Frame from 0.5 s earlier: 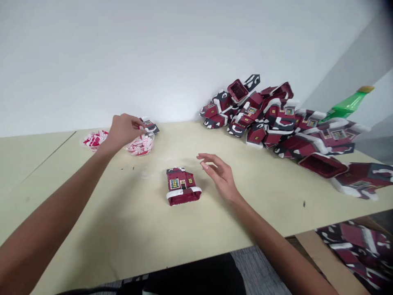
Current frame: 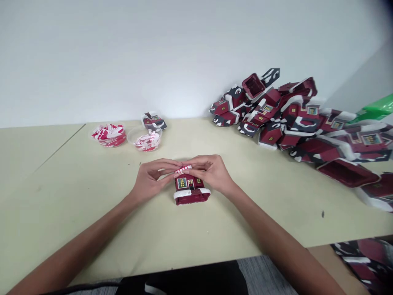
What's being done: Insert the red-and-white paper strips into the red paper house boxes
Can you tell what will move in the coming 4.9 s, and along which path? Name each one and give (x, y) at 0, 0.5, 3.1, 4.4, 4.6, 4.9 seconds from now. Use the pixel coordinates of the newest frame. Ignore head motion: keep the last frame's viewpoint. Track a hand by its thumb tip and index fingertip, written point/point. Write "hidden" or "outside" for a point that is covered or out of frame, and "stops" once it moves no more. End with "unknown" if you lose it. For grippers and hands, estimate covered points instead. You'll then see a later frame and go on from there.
red paper house box: (259, 115) (259, 115) (258, 119) (211, 142) (196, 151) (191, 195)
red-and-white paper strip: (184, 169) (179, 161) hidden hidden hidden hidden
red-and-white paper strip: hidden hidden hidden (160, 134) (165, 146) (160, 149)
left hand: (179, 175)/(181, 171) (177, 166)/(177, 160) unknown
right hand: (182, 173)/(181, 167) (181, 172)/(178, 158) (251, 131)/(261, 119) (219, 153)/(213, 142) (211, 159)/(201, 150) (209, 174)/(198, 176)

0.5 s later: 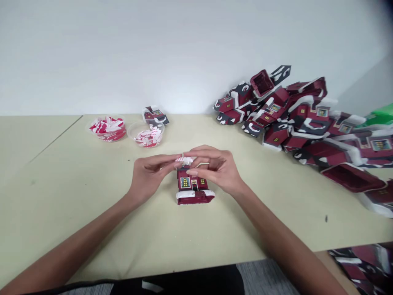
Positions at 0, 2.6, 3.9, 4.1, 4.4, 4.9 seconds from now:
red paper house box: (265, 115) (265, 118) (216, 140) (201, 149) (195, 195) (189, 200)
red-and-white paper strip: hidden hidden (163, 129) (169, 142) (164, 145) (169, 168)
right hand: (188, 172)/(185, 157) (257, 130)/(268, 118) (223, 151)/(218, 140) (216, 157)/(206, 148) (215, 174)/(203, 175) (203, 230)/(181, 199)

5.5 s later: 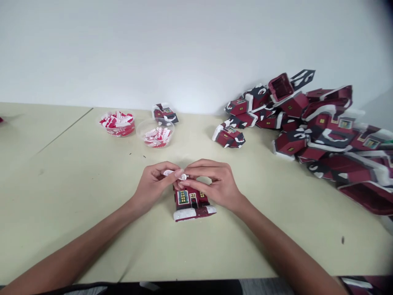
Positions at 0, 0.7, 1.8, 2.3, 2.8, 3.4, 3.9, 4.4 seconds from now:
red-and-white paper strip: (176, 175) (192, 174) (182, 188) (183, 187) (184, 187) (186, 186) (185, 187) (190, 186)
left hand: (186, 173)/(185, 176) (195, 183)/(194, 174) (192, 205)/(193, 169) (194, 205)/(192, 170) (192, 203)/(193, 170) (191, 185)/(194, 170) (189, 187)/(191, 166) (189, 190)/(189, 173)
right hand: (184, 183)/(180, 177) (193, 180)/(193, 169) (189, 190)/(182, 187) (191, 188)/(187, 193) (197, 190)/(192, 199) (196, 193)/(191, 199) (195, 192)/(189, 198) (199, 192)/(197, 182)

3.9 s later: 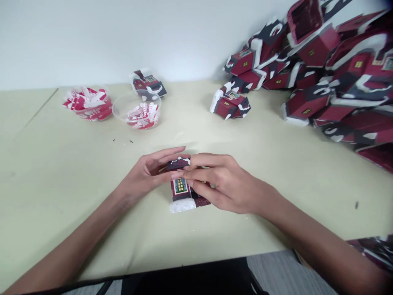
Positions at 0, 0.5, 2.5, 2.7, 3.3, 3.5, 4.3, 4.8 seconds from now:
red paper house box: (187, 184) (189, 177) (10, 120) stops
red paper house box: (230, 103) (230, 103) (230, 103) (228, 100) (227, 117) (205, 145) (196, 170) (196, 170)
red-and-white paper strip: hidden hidden hidden hidden hidden hidden (178, 121) (196, 124)
left hand: (183, 174)/(184, 148) (184, 177)/(183, 156) unknown
right hand: (190, 180)/(184, 186) (195, 179)/(191, 167) (251, 96)/(262, 84) (217, 103)/(232, 94) (238, 127)/(217, 112) (226, 164)/(202, 143) (209, 149)/(206, 115) (196, 140)/(201, 133)

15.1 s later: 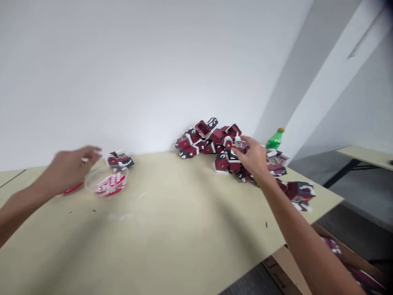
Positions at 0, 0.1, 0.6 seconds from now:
left hand: (101, 168)/(98, 166) (103, 172)/(104, 173) (107, 173)/(106, 177)
right hand: (233, 149)/(241, 139) (232, 150)/(242, 141) (231, 150)/(239, 149)

